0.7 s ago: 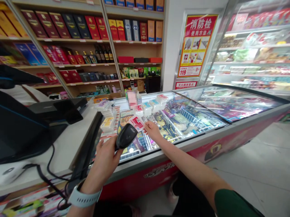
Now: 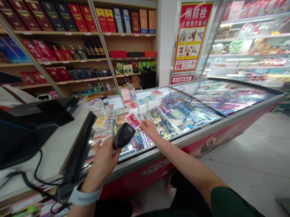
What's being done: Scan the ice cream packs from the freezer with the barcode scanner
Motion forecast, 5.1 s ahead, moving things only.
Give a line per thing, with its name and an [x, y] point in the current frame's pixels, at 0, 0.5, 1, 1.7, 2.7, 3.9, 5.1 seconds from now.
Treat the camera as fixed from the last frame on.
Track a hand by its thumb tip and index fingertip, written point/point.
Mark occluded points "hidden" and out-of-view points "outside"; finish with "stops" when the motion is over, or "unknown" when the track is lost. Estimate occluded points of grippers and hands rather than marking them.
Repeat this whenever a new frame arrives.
black barcode scanner: [124, 136] [118, 140] [116, 142] [89, 151] [94, 148] [122, 136] [118, 138]
red-label pack: [134, 121] [133, 109] [133, 105] stops
yellow-label pack: [101, 122] [101, 122] [101, 122] [101, 122] [106, 123] [131, 122] hidden
left hand: [120, 145]/[119, 140] [113, 151]/[113, 144] [109, 153]/[110, 144] [84, 164]/[83, 156] [89, 161]/[89, 156] [118, 146]/[118, 142] [113, 149]/[114, 142]
right hand: [140, 124]/[140, 124] [138, 112]/[138, 115] [137, 108]/[136, 110] [104, 123]/[110, 126] [111, 122]/[112, 122] [138, 125]/[137, 124] unknown

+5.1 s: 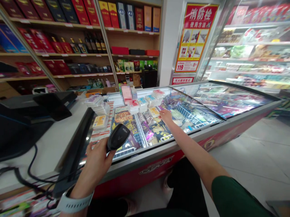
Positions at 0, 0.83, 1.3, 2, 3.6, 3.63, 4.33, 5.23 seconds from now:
black barcode scanner: [118, 137] [99, 146] [71, 161] [90, 148] [119, 141] [120, 141] [117, 142] [69, 162]
yellow-label pack: [100, 121] [100, 121] [100, 121] [119, 120] [155, 111] stops
left hand: [113, 148]/[113, 141] [91, 160]/[92, 151] [64, 177]/[66, 168] [84, 164]/[85, 155] [113, 152]/[114, 144] [113, 152]/[114, 144] [110, 153]/[112, 144] [61, 178]/[63, 170]

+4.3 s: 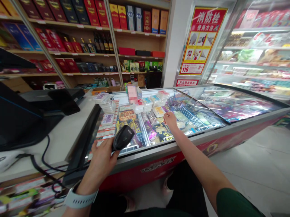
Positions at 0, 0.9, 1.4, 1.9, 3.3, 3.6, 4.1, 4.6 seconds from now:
black barcode scanner: [123, 137] [79, 153] [83, 151] [85, 150] [117, 137] [117, 139] [118, 139] [115, 139]
purple-label pack: [108, 119] [108, 119] [108, 119] [110, 120] [131, 122] [153, 113] [161, 110] [160, 110]
left hand: [117, 148]/[118, 140] [72, 167]/[74, 159] [75, 166]/[77, 158] [78, 164]/[79, 156] [112, 149]/[112, 143] [111, 148]/[111, 142] [112, 148]/[112, 143] [109, 150]/[110, 142]
right hand: [165, 115]/[164, 115] [98, 124]/[115, 116] [100, 125]/[115, 117] [106, 127]/[117, 118] [132, 130]/[137, 120] [152, 118]/[159, 114] [158, 113]/[168, 109] [158, 113]/[165, 107]

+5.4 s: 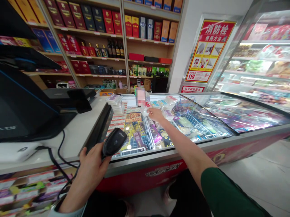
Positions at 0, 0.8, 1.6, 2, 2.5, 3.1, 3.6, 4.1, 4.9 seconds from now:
black barcode scanner: [114, 142] [96, 148] [98, 147] [116, 139] [135, 137] [139, 136] [139, 137] [138, 139] [121, 141]
purple-label pack: [115, 98] [111, 98] [119, 101] [141, 115] [148, 121] [147, 121] [150, 120] [169, 114] [168, 113]
left hand: [108, 153]/[109, 147] [88, 160]/[91, 152] [90, 159]/[92, 152] [110, 151]/[111, 144] [129, 146]/[130, 140] [134, 145]/[135, 138] [134, 146]/[135, 139] [133, 148]/[133, 142] [114, 152]/[116, 142]
right hand: [151, 114]/[148, 113] [111, 98]/[122, 101] [122, 102]/[124, 105] [146, 118]/[147, 120] [155, 125]/[155, 125] [155, 125]/[155, 125] [156, 124]/[156, 125] [174, 116]/[174, 118] [137, 115]/[137, 118]

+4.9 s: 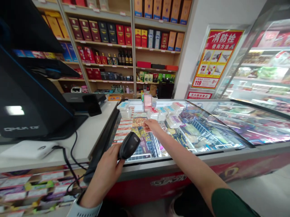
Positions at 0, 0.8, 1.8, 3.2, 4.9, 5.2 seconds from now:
black barcode scanner: [129, 146] [107, 150] [148, 145] [146, 146] [108, 149] [108, 149]
blue-label pack: [123, 105] [123, 105] [157, 132] [176, 119] stops
purple-label pack: hidden hidden [125, 107] [125, 107] [125, 107] [132, 113]
left hand: [122, 156]/[124, 146] [101, 161]/[103, 153] [141, 154]/[143, 146] [138, 155]/[140, 147] [98, 161]/[101, 152] [100, 160]/[103, 152]
right hand: [144, 120]/[144, 123] [125, 108]/[124, 110] [164, 139]/[163, 139] [183, 121]/[182, 126] [126, 107]/[127, 109] unknown

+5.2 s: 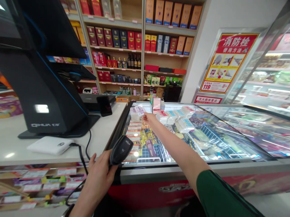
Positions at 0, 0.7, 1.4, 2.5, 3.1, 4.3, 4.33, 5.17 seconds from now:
black barcode scanner: [121, 150] [155, 150] [159, 151] [155, 150] [147, 149] [121, 151] [122, 151] [152, 149]
purple-label pack: [142, 115] [165, 136] [167, 136] [187, 122] stops
purple-label pack: hidden [137, 111] [137, 111] [137, 111] [137, 111] [137, 112] [138, 112] [165, 135]
left hand: [114, 161]/[116, 153] [148, 160]/[150, 152] [153, 160]/[154, 152] [149, 159]/[150, 151] [140, 159]/[142, 150] [114, 162]/[116, 154] [114, 162]/[117, 153] [145, 158]/[147, 149]

